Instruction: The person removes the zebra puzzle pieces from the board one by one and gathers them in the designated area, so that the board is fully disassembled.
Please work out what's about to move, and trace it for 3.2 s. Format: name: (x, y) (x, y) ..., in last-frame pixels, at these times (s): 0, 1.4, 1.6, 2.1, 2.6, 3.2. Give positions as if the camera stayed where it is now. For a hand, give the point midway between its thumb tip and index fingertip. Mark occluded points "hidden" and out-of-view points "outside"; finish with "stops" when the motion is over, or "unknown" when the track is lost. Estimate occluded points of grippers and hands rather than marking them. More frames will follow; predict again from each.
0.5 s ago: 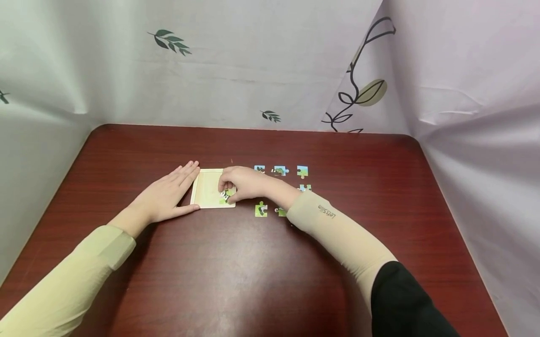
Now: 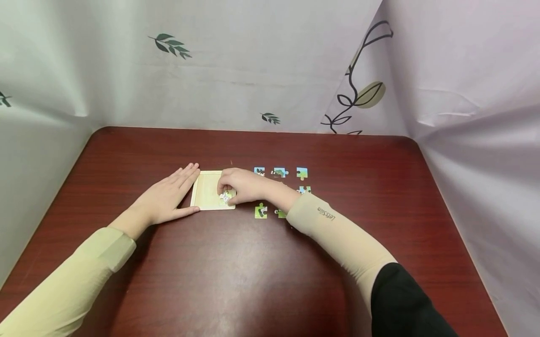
green zebra puzzle piece: (227, 197) (257, 190) (271, 190) (302, 203) (308, 213) (309, 213)
right hand: (219, 200) (252, 185) (266, 186) (298, 201) (304, 210) (304, 209)

